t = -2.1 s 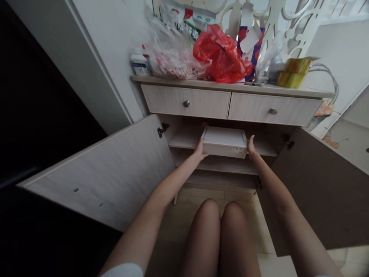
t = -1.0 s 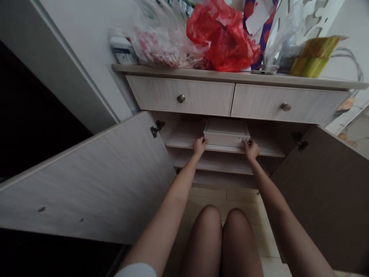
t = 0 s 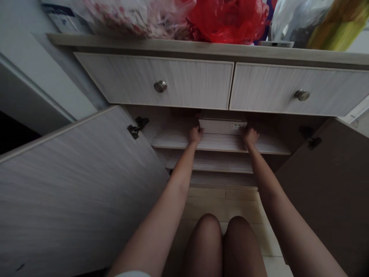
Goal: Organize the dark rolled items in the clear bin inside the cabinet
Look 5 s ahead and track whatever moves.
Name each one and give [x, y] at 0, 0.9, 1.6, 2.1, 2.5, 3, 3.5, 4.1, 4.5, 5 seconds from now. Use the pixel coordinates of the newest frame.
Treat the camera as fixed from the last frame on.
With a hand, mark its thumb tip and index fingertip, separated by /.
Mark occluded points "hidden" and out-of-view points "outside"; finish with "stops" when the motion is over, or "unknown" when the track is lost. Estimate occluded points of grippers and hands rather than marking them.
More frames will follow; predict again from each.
light wood cabinet door: [84, 204] [84, 204] [70, 209] [152, 188] [175, 166] [182, 163] [179, 159] [178, 160] [175, 171] [175, 171]
light wood cabinet door: [329, 196] [329, 196] [307, 189] [292, 183] [273, 170] [272, 164] [270, 159] [272, 162] [279, 170] [279, 170]
left hand: [203, 130]/[202, 131] [185, 159]/[190, 163] outside [125, 249]/[131, 232] [206, 176]/[206, 176] [217, 154]/[217, 154] [218, 147]/[219, 147] [219, 145]/[219, 145] [217, 149]/[212, 140] [205, 163]/[205, 148]
right hand: [242, 128]/[245, 130] [260, 164]/[259, 156] unknown

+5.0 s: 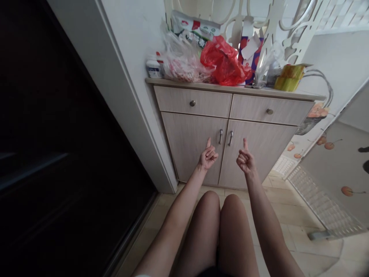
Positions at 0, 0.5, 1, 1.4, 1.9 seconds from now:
light wood cabinet door: [196, 149] [196, 149] [195, 148] [195, 152] [183, 156]
light wood cabinet door: [257, 154] [257, 154] [257, 154] [258, 157] [269, 163]
left hand: [213, 145]/[213, 137] [217, 145]/[216, 136] [222, 139]/[220, 139] [218, 147]/[218, 148] [187, 171]/[187, 172]
right hand: [241, 150]/[243, 137] [242, 147]/[243, 136] [229, 140]/[231, 138] [234, 147]/[233, 148] [262, 178]/[263, 176]

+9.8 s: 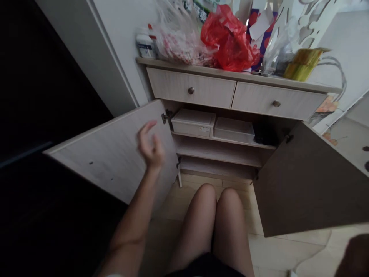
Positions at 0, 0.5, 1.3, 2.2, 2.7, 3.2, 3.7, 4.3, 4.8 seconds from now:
light wood cabinet door: [124, 158] [131, 163] [186, 152] [194, 144] [194, 141] stops
light wood cabinet door: [308, 183] [297, 179] [269, 167] [260, 152] [260, 148] stops
left hand: [157, 134]/[153, 122] [71, 171]/[92, 168] [197, 157]/[197, 156] [220, 137]/[220, 138] [221, 134]/[221, 134] [221, 132]/[222, 132] [222, 131]/[222, 131] [221, 131]/[222, 131] [216, 135]/[216, 140]

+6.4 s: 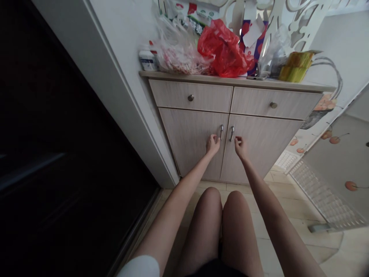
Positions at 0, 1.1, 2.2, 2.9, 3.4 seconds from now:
light wood cabinet door: [195, 145] [195, 145] [194, 148] [186, 153] [185, 153]
light wood cabinet door: [260, 150] [260, 150] [263, 153] [272, 161] [273, 160]
left hand: [219, 138]/[218, 138] [218, 129]/[219, 142] [219, 142]/[220, 144] [198, 160]/[198, 163] [195, 162]/[196, 165]

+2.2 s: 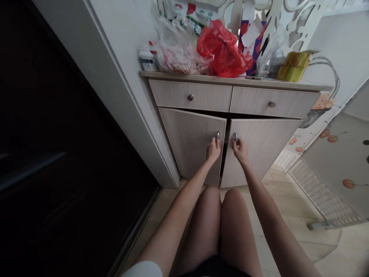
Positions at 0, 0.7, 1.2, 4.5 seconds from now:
light wood cabinet door: [194, 147] [186, 152] [185, 152] [196, 144]
light wood cabinet door: [261, 152] [270, 159] [271, 158] [260, 151]
left hand: [218, 141]/[219, 142] [198, 158]/[198, 162] [195, 160]/[196, 163] [220, 129]/[217, 134]
right hand: [233, 140]/[233, 143] [257, 167]/[256, 168] [259, 168]/[258, 168] [232, 130]/[233, 135]

